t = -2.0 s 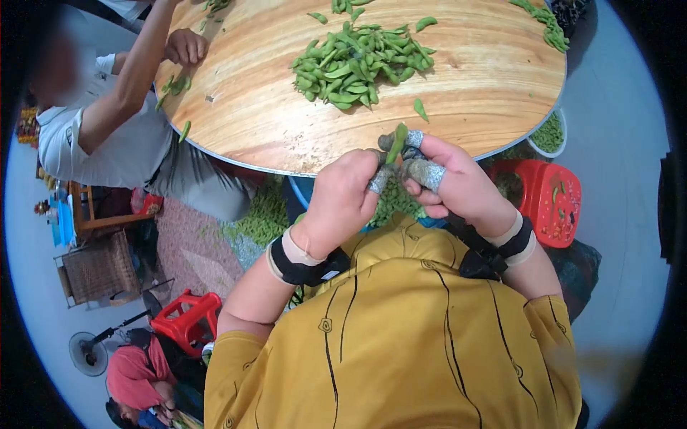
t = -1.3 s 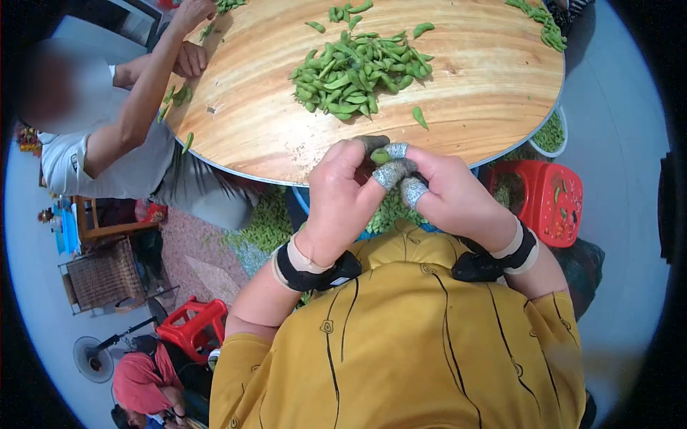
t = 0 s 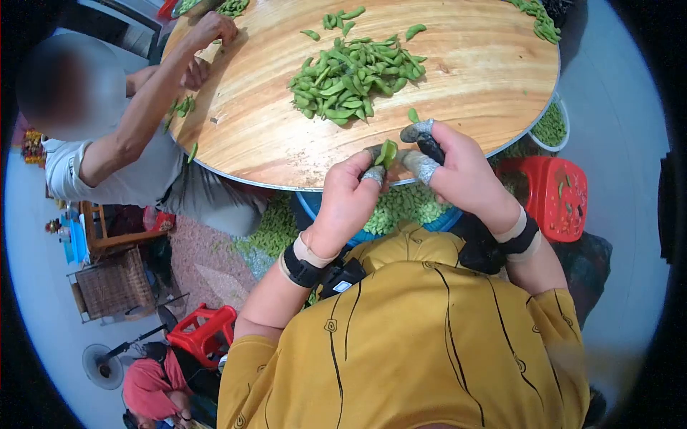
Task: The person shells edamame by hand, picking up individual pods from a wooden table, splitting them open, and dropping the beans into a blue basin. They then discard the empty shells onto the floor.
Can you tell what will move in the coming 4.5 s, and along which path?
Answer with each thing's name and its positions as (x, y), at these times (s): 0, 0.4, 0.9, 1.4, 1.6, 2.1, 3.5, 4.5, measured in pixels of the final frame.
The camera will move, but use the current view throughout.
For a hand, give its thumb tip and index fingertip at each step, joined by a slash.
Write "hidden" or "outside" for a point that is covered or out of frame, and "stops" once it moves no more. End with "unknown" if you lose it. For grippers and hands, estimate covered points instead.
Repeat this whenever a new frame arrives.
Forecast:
small green edamame pod: (413, 116) (413, 116) (414, 117) (401, 146) (395, 159) (395, 160) (389, 161) hidden
left hand: (372, 176)/(390, 162) (379, 205)/(391, 187) (386, 228)/(398, 209) (385, 169)/(405, 181) (381, 170)/(398, 176) (384, 173)/(397, 185) (380, 178)/(389, 173) (395, 204)/(395, 211)
right hand: (420, 166)/(413, 150) (425, 171)/(426, 170) (429, 125)/(439, 119) (406, 164)/(406, 162) (406, 161)/(400, 157) (406, 167)/(399, 164) (412, 179)/(388, 160) (412, 207)/(409, 192)

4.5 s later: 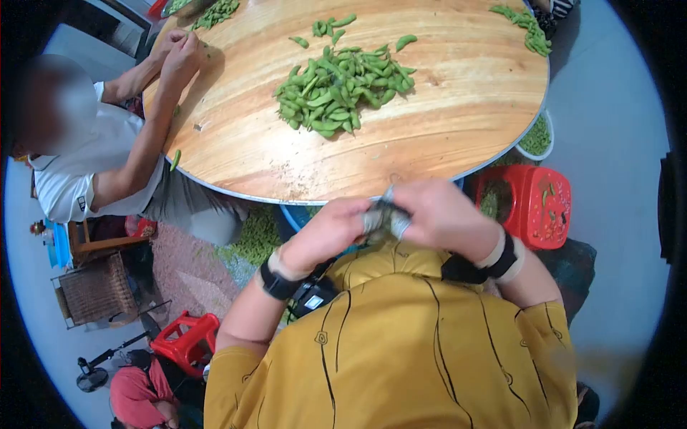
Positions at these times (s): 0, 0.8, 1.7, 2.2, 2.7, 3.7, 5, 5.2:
green edamame pod: hidden (404, 115) (404, 158) (398, 161) (391, 147) (390, 200) (381, 228) (385, 237)
left hand: (382, 219)/(381, 226) (372, 177)/(377, 149) (393, 172)/(398, 160) (388, 180)/(393, 168) (375, 165)/(373, 157) (380, 213)/(387, 220) (368, 238)/(385, 231) (369, 243)/(390, 237)
right hand: (399, 222)/(396, 207) (420, 118)/(420, 114) (414, 145)/(402, 133) (423, 181)/(398, 149) (414, 165)/(393, 143) (411, 207)/(395, 197) (389, 224)/(389, 212) (393, 234)/(385, 224)

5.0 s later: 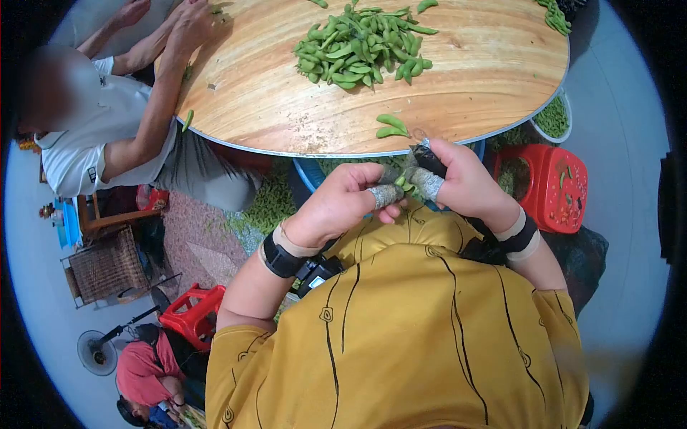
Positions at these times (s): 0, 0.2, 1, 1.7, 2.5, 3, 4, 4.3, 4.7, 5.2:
green edamame pod: hidden hidden (408, 160) (420, 171) (404, 162) hidden hidden hidden hidden hidden
left hand: (390, 193)/(408, 187) (392, 197)/(414, 192) (394, 178)/(399, 180) (415, 186)/(415, 185) (393, 174)/(401, 186) (398, 207)/(399, 213) (310, 200)/(300, 189) (344, 186)/(342, 174) (379, 153)/(377, 132) (413, 111)/(420, 97)
right hand: (413, 179)/(413, 166) (417, 187)/(409, 178) (418, 167)/(413, 168) (424, 180)/(410, 160) (423, 169)/(426, 153) (417, 203)/(411, 182) (404, 119)/(418, 107) (391, 124)/(402, 109) (404, 110)/(411, 96) (420, 89)/(415, 82)

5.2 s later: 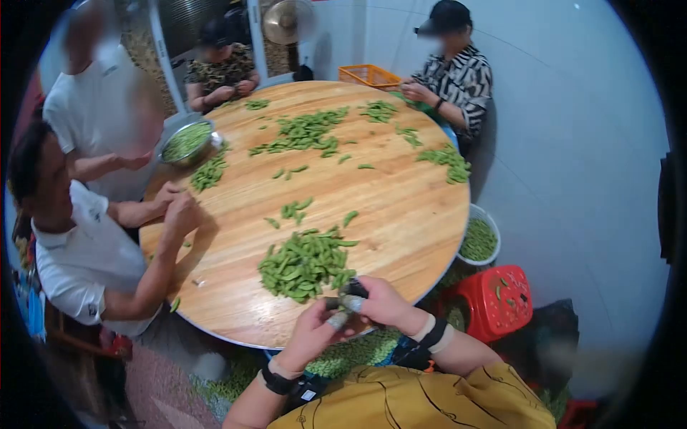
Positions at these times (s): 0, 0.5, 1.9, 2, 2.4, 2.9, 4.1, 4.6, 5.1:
curved green edamame pod: hidden hidden (342, 334) (346, 335) (347, 350) (340, 351) (335, 333) hidden hidden
left hand: (342, 315)/(346, 303) (320, 299)/(324, 300) (343, 346)/(340, 340) (337, 352)/(335, 343) (343, 358)/(350, 361) (333, 362)/(339, 361) (317, 353)/(305, 323) (339, 354)/(342, 346) (346, 345)/(342, 326)
right hand: (345, 300)/(342, 294) (341, 299)/(336, 287) (355, 334)/(342, 332) (364, 345)/(347, 341) (369, 358)/(354, 355) (365, 353)/(362, 344) (355, 346)/(350, 341) (359, 342)/(354, 338) (357, 333)/(357, 329)

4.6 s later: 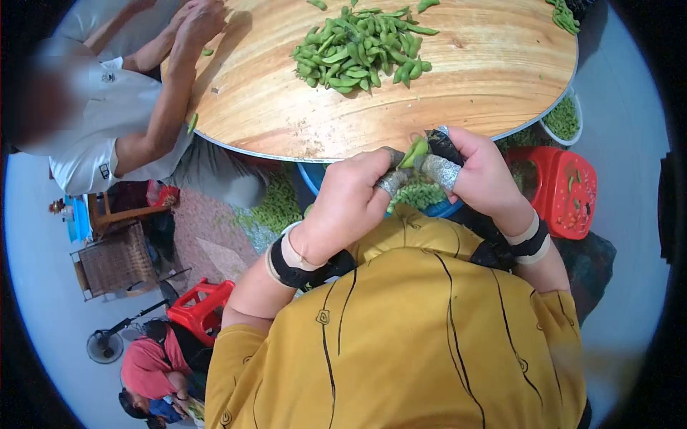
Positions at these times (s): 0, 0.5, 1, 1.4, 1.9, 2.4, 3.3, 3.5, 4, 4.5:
green edamame pod: (414, 152) (412, 142) (416, 129) (403, 131) (406, 130) (408, 134) (404, 143) (406, 137) (404, 169) (398, 182)
left hand: (391, 181)/(396, 169) (403, 169)/(403, 135) (395, 159)/(406, 113) (403, 167)/(413, 160) (386, 152)/(396, 143) (387, 156)/(394, 148) (396, 164)/(389, 152) (398, 153)/(393, 148) (393, 182)/(401, 181) (387, 200)/(397, 198)
right hand: (425, 168)/(418, 159) (425, 151)/(425, 145) (422, 144)/(423, 135) (420, 145)/(417, 135) (439, 157)/(412, 124) (426, 151)/(402, 132) (429, 155)/(404, 144) (431, 153)/(408, 143) (421, 165)/(426, 151) (416, 191)/(417, 175)

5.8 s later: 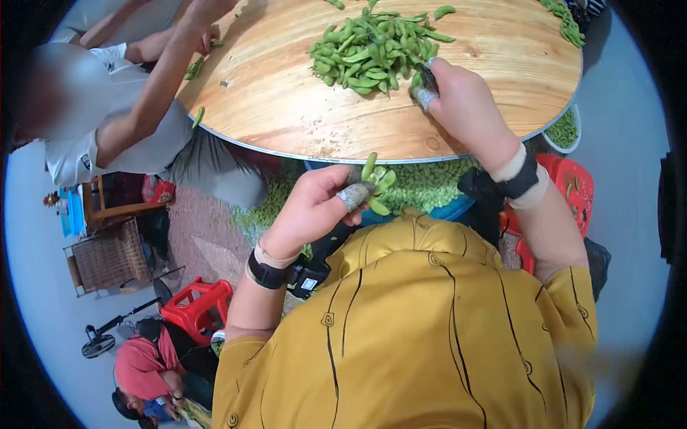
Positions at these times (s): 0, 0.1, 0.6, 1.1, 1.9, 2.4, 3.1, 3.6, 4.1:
green edamame pod: (416, 83) (416, 79) (405, 140) (408, 145) (414, 162) (414, 139) (420, 192) (421, 150) (426, 144)
left hand: (362, 190)/(367, 194) (357, 193)/(360, 197) (397, 170)/(406, 166) (400, 164)/(412, 160) (412, 177)/(406, 174) (399, 162)/(400, 148) (419, 183)/(421, 187) (419, 167)/(424, 154) (410, 154)/(416, 133)
right hand: (423, 88)/(434, 80) (424, 85)/(435, 79) (423, 150)/(417, 139) (444, 179)/(423, 145) (438, 175)/(415, 160) (446, 168)/(419, 151) (435, 170)/(427, 166) (430, 161)/(438, 144) (429, 161)/(425, 151)

